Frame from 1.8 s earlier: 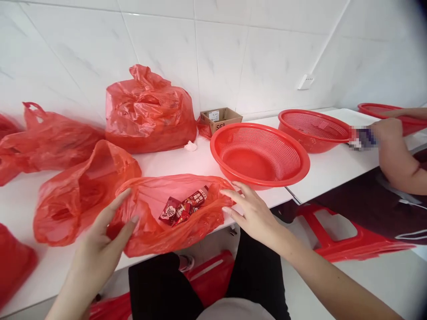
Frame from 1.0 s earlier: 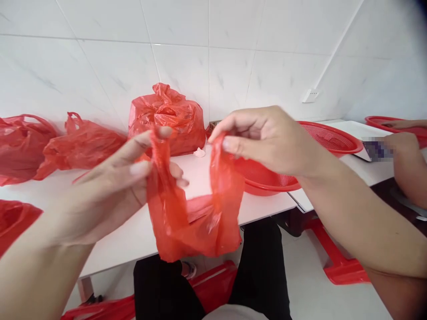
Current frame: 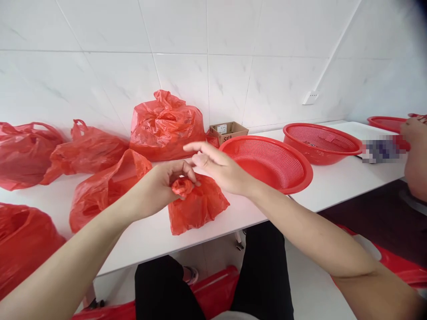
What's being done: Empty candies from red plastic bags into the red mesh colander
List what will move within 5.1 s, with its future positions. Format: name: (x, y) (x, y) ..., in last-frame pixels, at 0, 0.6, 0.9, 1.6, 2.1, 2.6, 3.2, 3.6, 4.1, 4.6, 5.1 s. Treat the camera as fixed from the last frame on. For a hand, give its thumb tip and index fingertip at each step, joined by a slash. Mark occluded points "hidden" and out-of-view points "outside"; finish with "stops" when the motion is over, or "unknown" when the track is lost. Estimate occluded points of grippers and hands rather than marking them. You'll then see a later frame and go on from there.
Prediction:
red plastic bag with candies: (196, 204) (189, 203) (194, 200) (197, 211) (196, 214) (197, 216) (197, 218) (195, 218) (182, 224) (188, 220) (181, 213)
left hand: (182, 188)/(191, 185) (151, 189)/(156, 189) (162, 193)/(170, 187) (175, 213)/(182, 203) (186, 206)/(195, 198) (181, 220)/(194, 201) (182, 226)/(194, 203) (174, 219)/(180, 211) (157, 224)/(173, 227) (187, 194)/(187, 210) (169, 194)/(182, 195)
right hand: (194, 161)/(184, 158) (216, 170)/(224, 175) (213, 168)/(217, 174) (211, 187)/(211, 190) (208, 193)/(203, 191) (208, 197)/(203, 198) (206, 198)/(203, 199) (212, 190)/(211, 197) (195, 181)/(197, 185) (178, 184)/(184, 172) (186, 214)/(184, 200)

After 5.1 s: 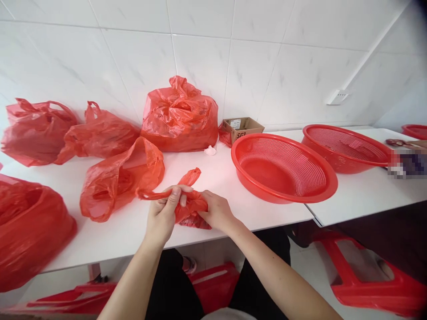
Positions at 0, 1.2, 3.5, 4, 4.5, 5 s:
red plastic bag with candies: (191, 209) (191, 224) hidden hidden hidden hidden
left hand: (181, 189)/(194, 190) (187, 206)/(183, 199) unknown
right hand: (195, 210)/(193, 195) (197, 209)/(195, 211) (192, 245)/(185, 227) (216, 223)/(213, 225) (217, 221)/(210, 220) (221, 224)/(214, 221)

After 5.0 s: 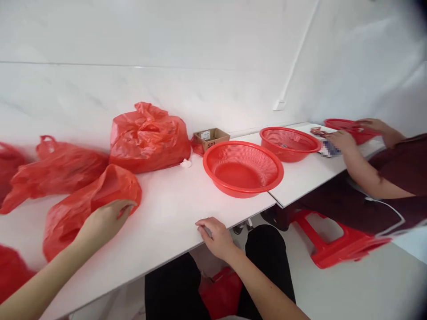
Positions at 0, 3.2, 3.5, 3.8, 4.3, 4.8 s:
red plastic bag: hidden (100, 227) (77, 259) (120, 247) (163, 234) (177, 234)
loose orange-red plastic bag: (90, 206) (93, 219) (123, 197) stops
left hand: (134, 205)/(135, 206) (102, 208)/(102, 214) unknown
right hand: (203, 228)/(196, 227) (186, 251)/(178, 249) (129, 256)/(116, 250) (155, 199)/(149, 200) (217, 202)/(219, 206) (195, 224)/(190, 220)

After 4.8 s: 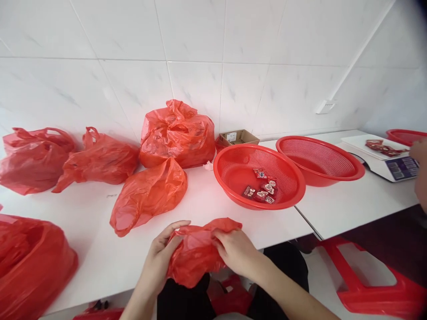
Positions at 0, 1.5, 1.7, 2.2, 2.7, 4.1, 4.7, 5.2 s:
red plastic bag: (199, 251) (233, 279) (227, 276) (229, 245) (220, 239) (219, 238) (217, 237) (212, 244)
bunch of red wrapped candies: (254, 193) (253, 192) (257, 193) (218, 214) (228, 219) (228, 219) (228, 219) hidden
bunch of red wrapped candies: (260, 174) (260, 174) (260, 174) (260, 174) (260, 174) (260, 174) (261, 176) (215, 223)
left hand: (182, 232)/(186, 225) (182, 253)/(192, 232) (185, 246)/(193, 224) (193, 230)/(196, 205) (188, 235)/(188, 206) (186, 231)/(188, 210) (184, 232)/(185, 211) (187, 231)/(186, 207)
right hand: (217, 242)/(212, 235) (260, 203)/(247, 188) (260, 202)/(252, 194) (219, 227)/(211, 217) (248, 184)/(239, 177) (274, 209)/(268, 200) (263, 185)/(258, 177) (211, 235)/(203, 213)

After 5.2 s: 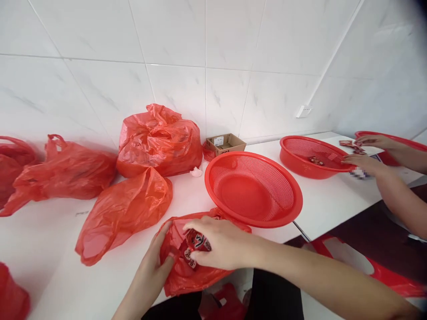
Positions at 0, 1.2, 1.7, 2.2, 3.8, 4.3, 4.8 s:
red plastic bag: (199, 262) outside (221, 300) (196, 310) (188, 278) (155, 305) (173, 290)
right hand: (195, 254)/(187, 229) (267, 224)/(284, 232) (284, 214)/(272, 202) (189, 228)/(179, 218) (240, 207)/(245, 215) (185, 283)/(184, 256) (217, 278)/(233, 297)

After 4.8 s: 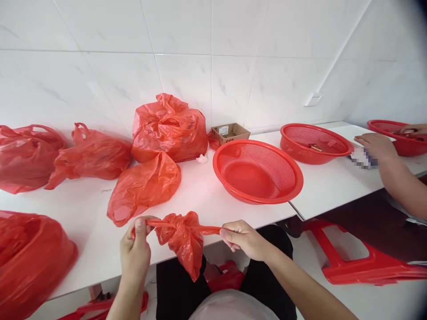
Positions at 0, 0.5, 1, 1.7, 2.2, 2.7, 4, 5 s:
red plastic bag: (185, 240) (205, 233) (197, 224) (197, 229) (193, 224) (187, 219) (192, 214) (199, 223)
left hand: (141, 217)/(148, 232) (174, 205)/(186, 215) (176, 215)/(176, 214) (171, 210)/(172, 214) (160, 198)/(163, 197) unknown
right hand: (219, 232)/(231, 248) (215, 218)/(222, 199) (219, 211)/(220, 200) (219, 199)/(218, 199) (228, 177)/(225, 183) (248, 160)/(251, 165) (196, 204)/(191, 182) (198, 193)/(190, 193)

